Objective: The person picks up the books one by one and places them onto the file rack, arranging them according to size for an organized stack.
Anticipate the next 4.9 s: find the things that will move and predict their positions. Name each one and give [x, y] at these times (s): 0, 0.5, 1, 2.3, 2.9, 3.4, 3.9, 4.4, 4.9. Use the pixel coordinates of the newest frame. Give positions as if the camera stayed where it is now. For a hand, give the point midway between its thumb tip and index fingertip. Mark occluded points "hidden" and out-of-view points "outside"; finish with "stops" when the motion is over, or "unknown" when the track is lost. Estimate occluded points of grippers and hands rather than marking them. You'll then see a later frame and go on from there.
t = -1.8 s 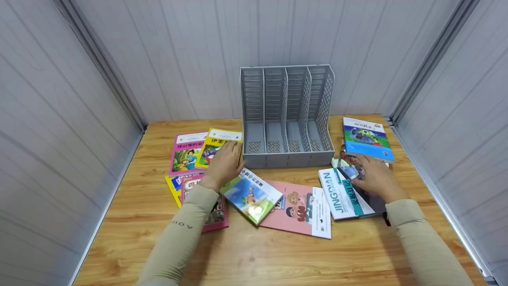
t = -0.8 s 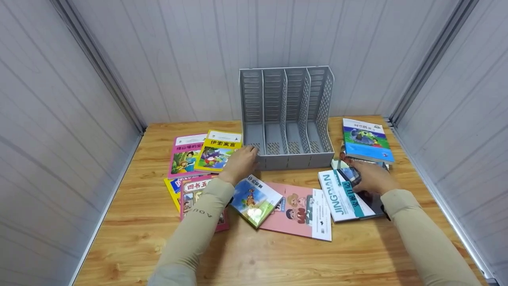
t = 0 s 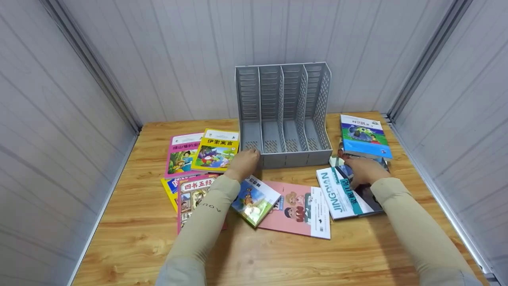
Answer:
white and teal JINGDIAN book: [353, 191] [353, 190] [354, 189] [364, 190] [369, 192] [371, 188] [359, 166] [349, 154] [341, 147]
right hand: [344, 173] [343, 172] [343, 173] [352, 175] [359, 176] [367, 178] [357, 159] [353, 150] [347, 140]

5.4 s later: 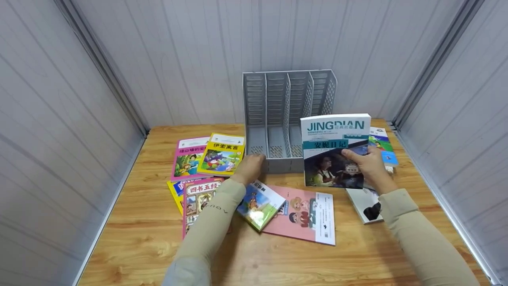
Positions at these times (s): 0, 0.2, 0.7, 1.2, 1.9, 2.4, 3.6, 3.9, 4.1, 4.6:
white and teal JINGDIAN book: [335, 153] [330, 153] [317, 152] [304, 153] [290, 162] [288, 161] [246, 120] [239, 112] [236, 109] [243, 111]
left hand: [260, 160] [264, 160] [267, 147] [270, 134] [275, 139] [275, 139] [231, 107] [222, 103] [220, 100] [231, 108]
right hand: [340, 146] [335, 146] [323, 146] [311, 147] [297, 154] [294, 155] [304, 156] [304, 157] [307, 158] [309, 160]

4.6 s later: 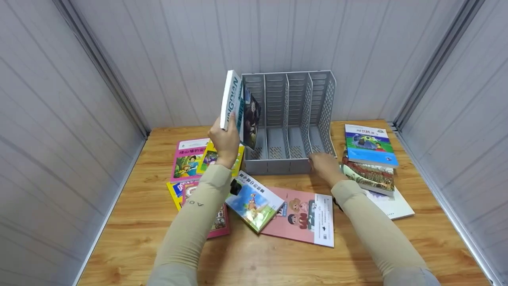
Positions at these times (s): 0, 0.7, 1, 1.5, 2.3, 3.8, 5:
white and teal JINGDIAN book: [240, 113] [248, 125] stops
left hand: [229, 109] [241, 123] [242, 124] [243, 119] [243, 113] [260, 153] [257, 162]
right hand: [308, 161] [307, 161] [308, 161] [307, 160] [307, 161] [306, 183] [302, 201]

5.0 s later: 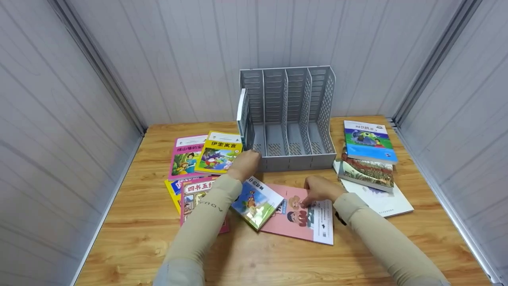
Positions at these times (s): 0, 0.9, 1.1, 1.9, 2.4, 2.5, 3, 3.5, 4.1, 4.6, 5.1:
pink book with two cartoon children: [298, 213] [299, 214] [300, 210] [317, 190] [315, 175] [314, 172] [310, 153] [303, 139] [287, 150] [285, 153] [276, 137]
left hand: [255, 159] [255, 158] [254, 158] [254, 158] [255, 159] [256, 159] [258, 145] [262, 137] [270, 133] [270, 135] [263, 127]
right hand: [301, 197] [301, 194] [300, 189] [318, 171] [321, 160] [321, 158] [325, 144] [325, 136] [310, 145] [305, 150] [305, 140]

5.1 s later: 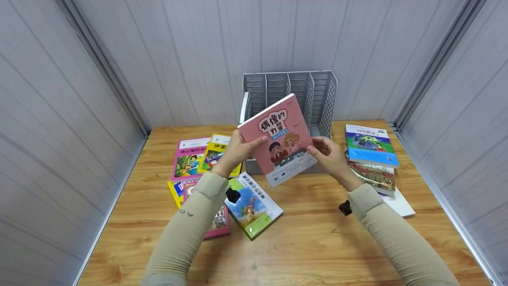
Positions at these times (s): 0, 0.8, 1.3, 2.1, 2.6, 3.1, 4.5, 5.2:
pink book with two cartoon children: [279, 140] [258, 118] [244, 114] [257, 123] [257, 123] [258, 124] [251, 125] [250, 125]
left hand: [265, 130] [248, 126] [238, 126] [252, 130] [254, 131] [256, 129] [247, 142] [258, 148]
right hand: [307, 143] [304, 156] [306, 159] stops

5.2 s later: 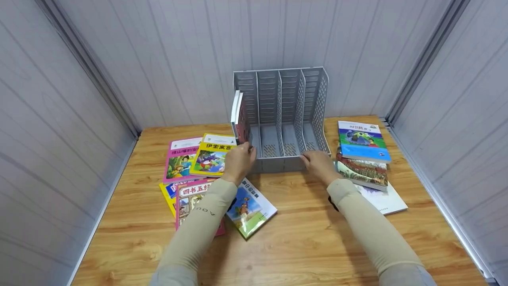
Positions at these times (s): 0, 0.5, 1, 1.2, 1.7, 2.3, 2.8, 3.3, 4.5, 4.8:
blue and white picture book: [363, 141] [363, 141] [363, 141] [363, 141] [363, 141] [362, 146] [362, 151] [362, 152] [363, 151] [366, 145]
left hand: [251, 147] [261, 155] [259, 159] stops
right hand: [298, 158] [318, 144] [341, 148] [345, 150] [341, 152] [345, 165] [354, 173] [348, 161] [358, 156] [364, 149]

